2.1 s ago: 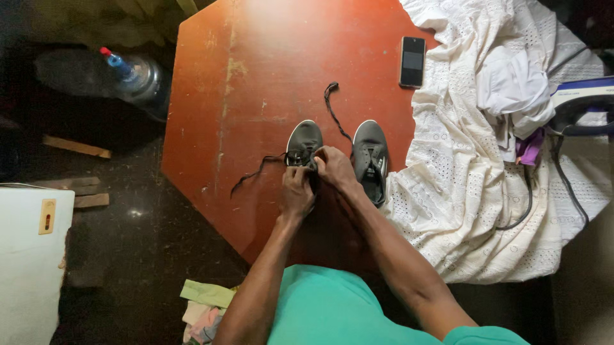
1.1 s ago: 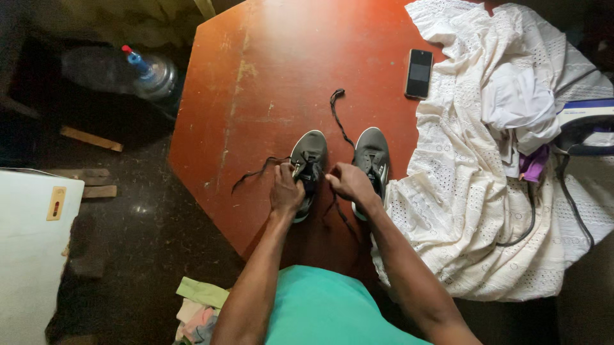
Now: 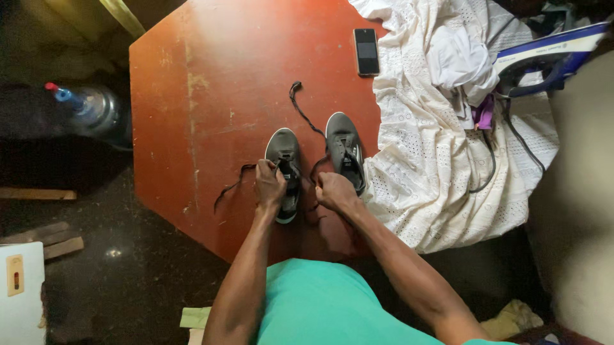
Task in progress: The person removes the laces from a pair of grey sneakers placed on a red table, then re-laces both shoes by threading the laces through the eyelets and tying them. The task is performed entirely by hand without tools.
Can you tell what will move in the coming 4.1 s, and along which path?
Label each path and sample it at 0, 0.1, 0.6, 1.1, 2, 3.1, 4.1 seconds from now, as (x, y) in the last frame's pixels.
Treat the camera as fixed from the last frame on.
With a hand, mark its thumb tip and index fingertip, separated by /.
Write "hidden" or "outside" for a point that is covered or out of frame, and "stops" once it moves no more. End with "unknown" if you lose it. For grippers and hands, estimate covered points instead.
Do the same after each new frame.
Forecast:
black shoelace: (291, 171) (292, 171) (284, 165) (291, 166) (318, 179) (301, 182) (305, 170)
left hand: (278, 168)/(270, 163) (279, 168)/(270, 164) (300, 172)/(289, 176) (298, 171)/(291, 175) (313, 188)/(318, 179) (308, 194)/(307, 188) (310, 187)/(303, 172)
right hand: (317, 186)/(323, 183) (321, 188)/(326, 186) (298, 168)/(301, 165) (308, 183)/(312, 182) (333, 185)/(333, 186) (311, 177)/(311, 186) (318, 156)/(311, 154)

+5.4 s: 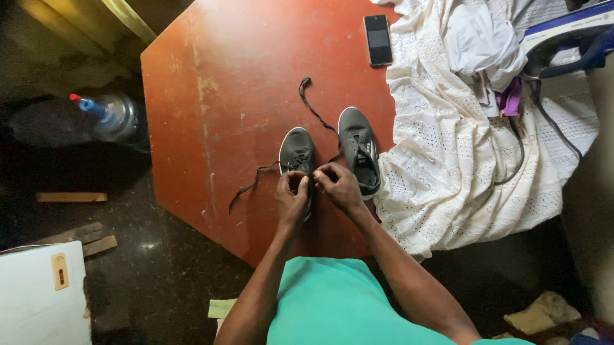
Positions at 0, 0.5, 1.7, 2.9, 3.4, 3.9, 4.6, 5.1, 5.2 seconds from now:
black shoelace: (307, 173) (303, 171) (292, 174) (301, 177) (310, 165) stops
left hand: (306, 178)/(301, 174) (293, 172)/(289, 164) (278, 171)/(280, 165) (301, 184)/(299, 181) (307, 164)/(304, 164) (311, 164)/(307, 164) (314, 165)/(309, 165) stops
right hand: (317, 173)/(318, 174) (330, 175)/(330, 171) (292, 192)/(286, 189) (307, 179)/(308, 176) (317, 165)/(321, 164) (323, 163)/(323, 163) stops

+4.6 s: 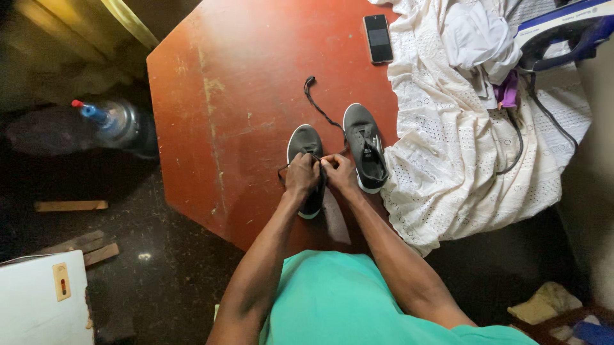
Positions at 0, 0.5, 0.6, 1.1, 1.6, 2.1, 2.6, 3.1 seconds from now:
grey sneaker with white sole: (306, 170) (307, 171) (308, 172) (310, 170) (304, 171) (296, 154) (292, 147) (295, 148)
black shoelace: (316, 160) (317, 162) (317, 163) (327, 165) (319, 160) (307, 154) (317, 140) (327, 168)
left hand: (317, 162)/(313, 162) (318, 163)/(317, 162) (318, 163)/(317, 161) (329, 172)/(329, 165) (311, 161)/(308, 150) (300, 149)/(283, 132) (299, 139)/(298, 136) (308, 140)/(305, 141)
right hand: (323, 161)/(324, 160) (324, 162)/(324, 160) (325, 164)/(326, 162) (338, 166)/(339, 167) (334, 161)/(334, 162) (312, 153)/(314, 152) (333, 141)/(333, 141) (336, 156)/(339, 144)

